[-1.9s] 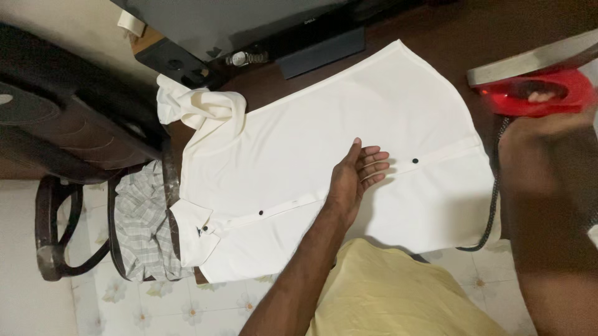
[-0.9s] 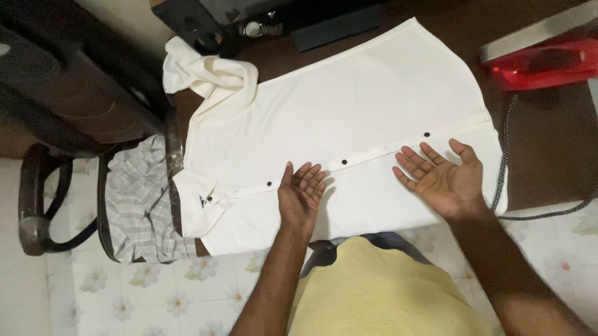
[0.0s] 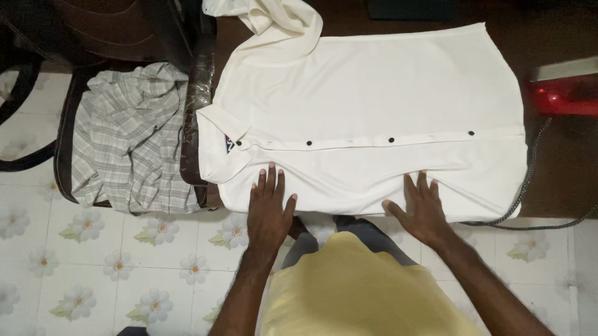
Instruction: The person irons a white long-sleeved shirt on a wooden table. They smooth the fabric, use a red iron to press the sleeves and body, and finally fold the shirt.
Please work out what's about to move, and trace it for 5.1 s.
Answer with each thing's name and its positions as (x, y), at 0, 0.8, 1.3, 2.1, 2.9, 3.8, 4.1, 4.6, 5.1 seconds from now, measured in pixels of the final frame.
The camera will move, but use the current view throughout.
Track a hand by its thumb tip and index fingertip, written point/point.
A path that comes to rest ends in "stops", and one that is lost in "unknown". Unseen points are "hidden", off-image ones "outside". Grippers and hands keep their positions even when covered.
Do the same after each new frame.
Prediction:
white long-sleeved shirt: (346, 126) (325, 94) (329, 98) (318, 97) (278, 96) (293, 92) (318, 82) (273, 70) (275, 118)
left hand: (295, 196)/(280, 171) (268, 114)/(248, 87) (259, 158)/(241, 142) (279, 174)/(266, 180) (276, 148)/(299, 139) (296, 114)/(313, 109) (321, 88)/(339, 82) (228, 66)/(241, 44) (234, 161)/(244, 145)
right hand: (383, 204)/(410, 174) (393, 121)/(399, 102) (412, 137)/(423, 132) (413, 96)/(417, 100) (324, 82)/(314, 101) (458, 203)/(443, 210) (481, 224)/(464, 225) (502, 185)/(490, 185) (509, 136)/(512, 136)

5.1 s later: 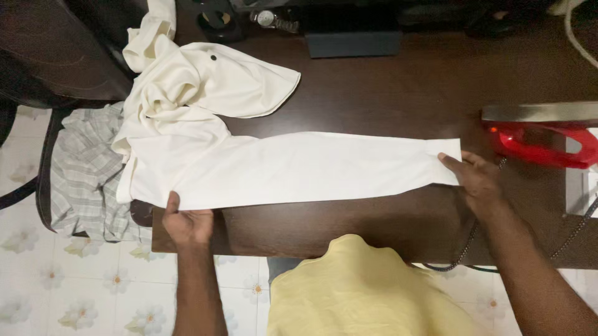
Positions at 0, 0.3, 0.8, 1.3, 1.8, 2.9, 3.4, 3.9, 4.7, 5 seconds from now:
white long-sleeved shirt: (215, 149) (218, 152) (222, 151) (214, 138) (214, 131) stops
left hand: (172, 195)/(184, 177) (180, 201)/(184, 195) (183, 202)/(185, 199) (248, 173)/(233, 155) (285, 166)/(264, 138) (250, 174)/(236, 144) (235, 182)/(221, 152) (233, 185)/(216, 154) (286, 118)/(322, 116) (381, 114)/(412, 126)
right hand: (443, 157)/(451, 154) (446, 168)/(463, 162) (412, 183)/(442, 168) (388, 178)/(411, 160) (365, 172)/(386, 153) (376, 168)/(401, 147) (386, 168)/(410, 147) (384, 164)/(413, 144) (457, 123)/(409, 117) (498, 139)/(462, 133)

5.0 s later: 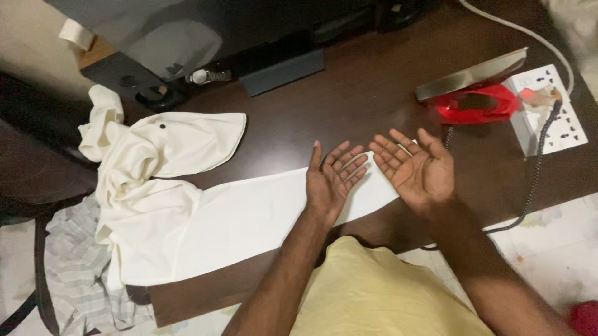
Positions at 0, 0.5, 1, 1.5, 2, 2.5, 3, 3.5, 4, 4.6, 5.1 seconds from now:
red iron: (472, 95) (457, 99) (467, 97) (483, 166) (376, 198) (301, 212) (256, 229) (231, 230) (225, 235) (221, 232) (216, 234)
left hand: (313, 144)/(348, 143) (361, 128)/(392, 134) (339, 145)/(370, 147) (298, 161)/(333, 156) (217, 194)/(258, 183) (134, 228)/(171, 212) (146, 232)/(154, 217) (176, 238)/(187, 216) (177, 230)/(186, 209) (180, 240)/(188, 207) (179, 242)/(186, 205)
right hand: (422, 134)/(394, 136) (455, 126)/(467, 107) (466, 119)/(478, 106) (488, 157)/(494, 146) (355, 191)/(357, 181) (258, 201)/(261, 204) (221, 216)/(223, 229) (192, 224)/(195, 238) (180, 229)/(182, 246) (176, 224)/(180, 244) (171, 226)/(173, 245)

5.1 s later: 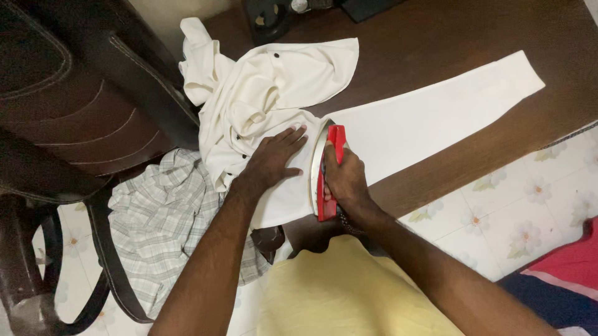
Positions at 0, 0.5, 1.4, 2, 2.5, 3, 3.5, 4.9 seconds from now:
red iron: (328, 170) (331, 166) (345, 159) (361, 151) (370, 155) (390, 144) (404, 138) (449, 124)
left hand: (300, 177)/(305, 137) (297, 177)/(303, 138) (296, 176)/(302, 138) (295, 177)/(301, 139) (309, 166)/(316, 135) (328, 188)/(319, 141) (325, 186)/(317, 140) (383, 148)/(367, 124)
right hand: (329, 144)/(325, 166) (329, 136)/(328, 159) (344, 130)/(344, 162) (360, 121)/(363, 153) (369, 126)/(371, 159) (391, 114)/(390, 146) (403, 110)/(404, 141) (449, 94)/(449, 124)

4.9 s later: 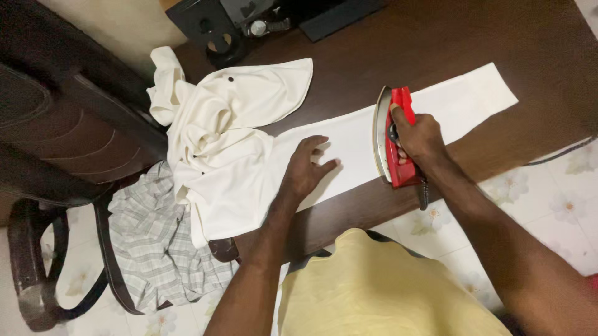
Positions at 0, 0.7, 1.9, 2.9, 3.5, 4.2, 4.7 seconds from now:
red iron: (396, 137) (401, 136) (384, 143) (434, 113) (447, 104) (482, 91) (482, 87)
left hand: (335, 162)/(322, 138) (306, 141)/(324, 145) (283, 145)/(314, 146) (288, 145)/(318, 146) stops
right hand: (393, 107)/(397, 138) (400, 107)/(401, 136) (381, 115)/(387, 146) (435, 80)/(439, 113) (448, 70)/(451, 104) (491, 58)/(489, 88) (489, 53)/(489, 84)

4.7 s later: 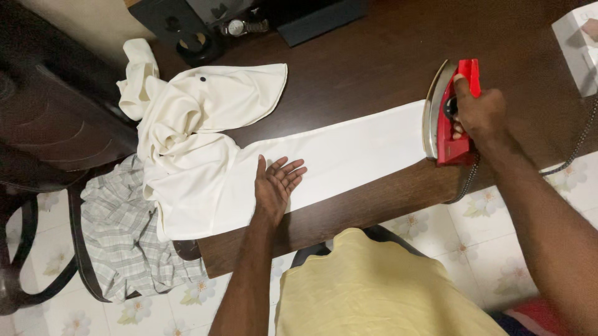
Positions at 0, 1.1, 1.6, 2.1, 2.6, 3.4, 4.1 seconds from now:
red iron: (449, 112) (449, 115) (447, 116) (446, 131) (437, 142) (347, 162) (287, 192)
left hand: (259, 157)/(288, 158) (259, 157)/(287, 158) (256, 157)/(288, 157) (256, 160)/(287, 159) (256, 160)/(286, 158) (209, 195)/(243, 176) (167, 231)/(201, 202)
right hand: (458, 79)/(457, 109) (456, 84)/(455, 115) (451, 86)/(452, 115) (450, 101)/(453, 134) (440, 115)/(445, 146) (329, 163)/(349, 166) (263, 200)/(294, 198)

